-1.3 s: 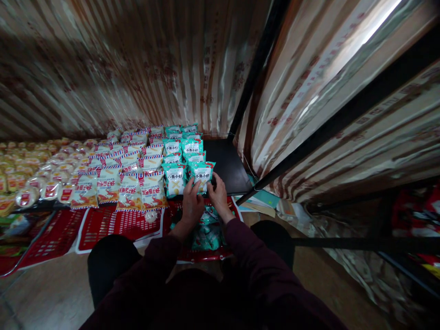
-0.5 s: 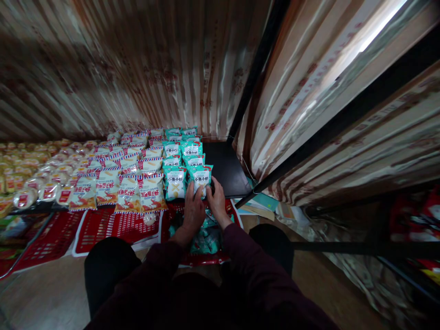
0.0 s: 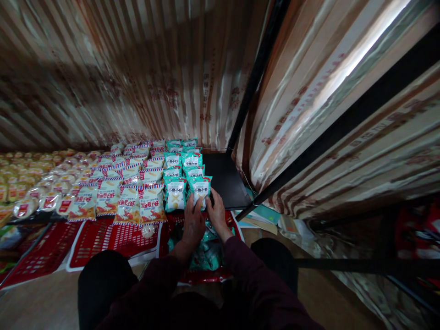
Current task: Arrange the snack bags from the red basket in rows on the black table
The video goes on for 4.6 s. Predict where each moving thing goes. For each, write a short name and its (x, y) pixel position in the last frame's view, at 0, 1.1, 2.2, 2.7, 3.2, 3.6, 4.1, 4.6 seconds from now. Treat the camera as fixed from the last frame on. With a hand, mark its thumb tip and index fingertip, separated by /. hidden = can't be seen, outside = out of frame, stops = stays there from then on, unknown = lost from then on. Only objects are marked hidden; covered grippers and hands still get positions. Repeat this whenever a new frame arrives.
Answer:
left hand: (198, 213)/(201, 199) (193, 235)/(201, 221) (154, 213)/(140, 200) (154, 207)/(143, 196) (154, 205)/(145, 194) unknown
right hand: (208, 198)/(210, 188) (210, 209)/(211, 197) (195, 197)/(201, 183) (195, 194)/(201, 180) (195, 192)/(201, 180) stops

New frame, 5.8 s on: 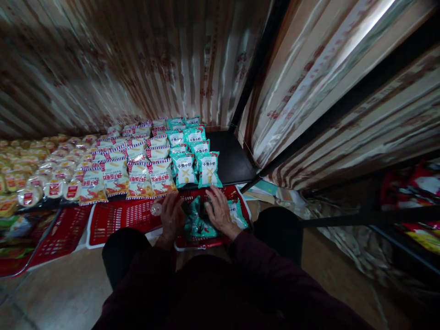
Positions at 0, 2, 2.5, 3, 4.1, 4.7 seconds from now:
teal and white snack bag: hidden (208, 224) (209, 221) (215, 218) (232, 212) (242, 210)
left hand: (179, 207)/(183, 198) (201, 221)/(200, 216) unknown
right hand: (209, 204)/(206, 191) (208, 214)/(203, 214) (210, 209)/(207, 213) unknown

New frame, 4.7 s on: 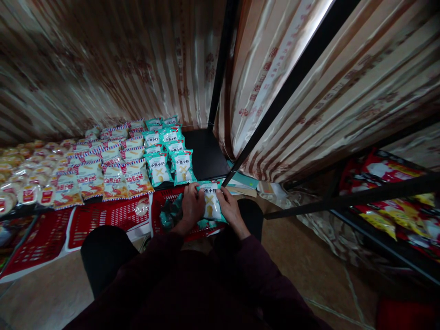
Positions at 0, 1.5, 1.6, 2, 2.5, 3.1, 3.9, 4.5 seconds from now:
teal and white snack bag: (212, 203) (205, 184) (205, 184) (206, 181) (210, 177) (212, 172) (211, 165) (215, 161)
left hand: (200, 189)/(199, 187) (206, 187)/(203, 180) (204, 185)/(202, 179) (207, 189)/(205, 182) (208, 181)/(207, 176) (207, 171)/(212, 170) (205, 166)/(207, 161) (206, 162)/(209, 158)
right hand: (217, 190)/(214, 187) (218, 184)/(215, 179) (217, 184)/(215, 178) (218, 181)/(217, 173) (218, 178)/(218, 171) (219, 173)/(216, 166) (219, 168)/(217, 159) (210, 172)/(220, 155)

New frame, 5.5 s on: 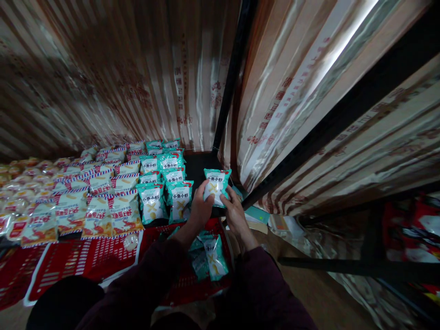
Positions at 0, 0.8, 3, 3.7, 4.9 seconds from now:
teal and white snack bag: (217, 187) (211, 166) (191, 149) (192, 149) (190, 153)
left hand: (212, 196)/(208, 180) (212, 178)/(207, 163) (198, 155)/(196, 155) (198, 157)/(196, 154) (208, 174)/(211, 170)

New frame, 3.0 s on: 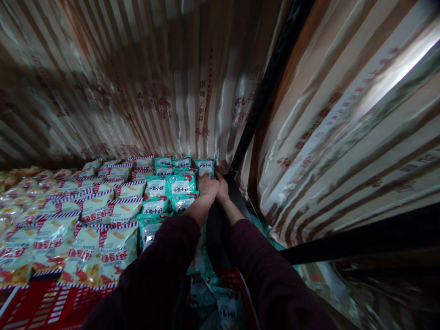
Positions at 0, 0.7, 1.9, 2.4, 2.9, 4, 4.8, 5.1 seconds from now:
teal and white snack bag: (228, 310) (228, 310) (228, 310) (226, 306) (223, 303) (217, 301) (220, 303) (225, 303)
left hand: (213, 178)/(209, 176) (213, 180)/(210, 176) (228, 207)/(231, 200) (229, 319)/(235, 298) (220, 325)/(220, 327) (213, 315)/(206, 305) (223, 328)/(213, 306) (222, 326)/(216, 313)
right hand: (212, 179)/(212, 173) (210, 182)/(213, 171) (222, 207)/(218, 196) (227, 305)/(218, 287) (228, 320)/(228, 291) (219, 300)/(224, 291) (238, 307)/(230, 301) (249, 312)/(232, 298)

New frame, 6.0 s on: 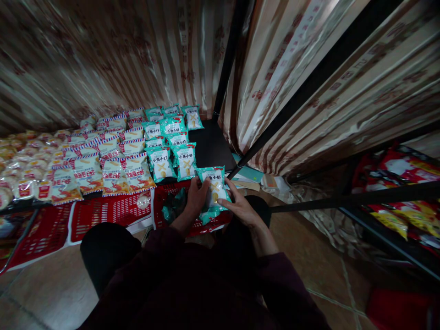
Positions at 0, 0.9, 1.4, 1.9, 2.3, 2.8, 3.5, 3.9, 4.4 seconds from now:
teal and white snack bag: (214, 187) (224, 179) (216, 180) (207, 180) (205, 183) (206, 182) (203, 180) (202, 178) (209, 181)
left hand: (208, 180)/(204, 180) (216, 179)/(214, 172) (218, 177)/(217, 176) (209, 178)/(207, 177) (200, 176)/(202, 175) (199, 176)/(202, 175) (196, 176)/(201, 175) (196, 176)/(199, 176) (198, 176)/(203, 172)
right hand: (219, 200)/(223, 177) (227, 196)/(232, 172) (215, 201)/(217, 176) (210, 200)/(210, 179) (215, 190)/(217, 176) (218, 188)/(218, 176) (216, 190)/(210, 181) (211, 194)/(209, 177) (205, 199)/(218, 173)

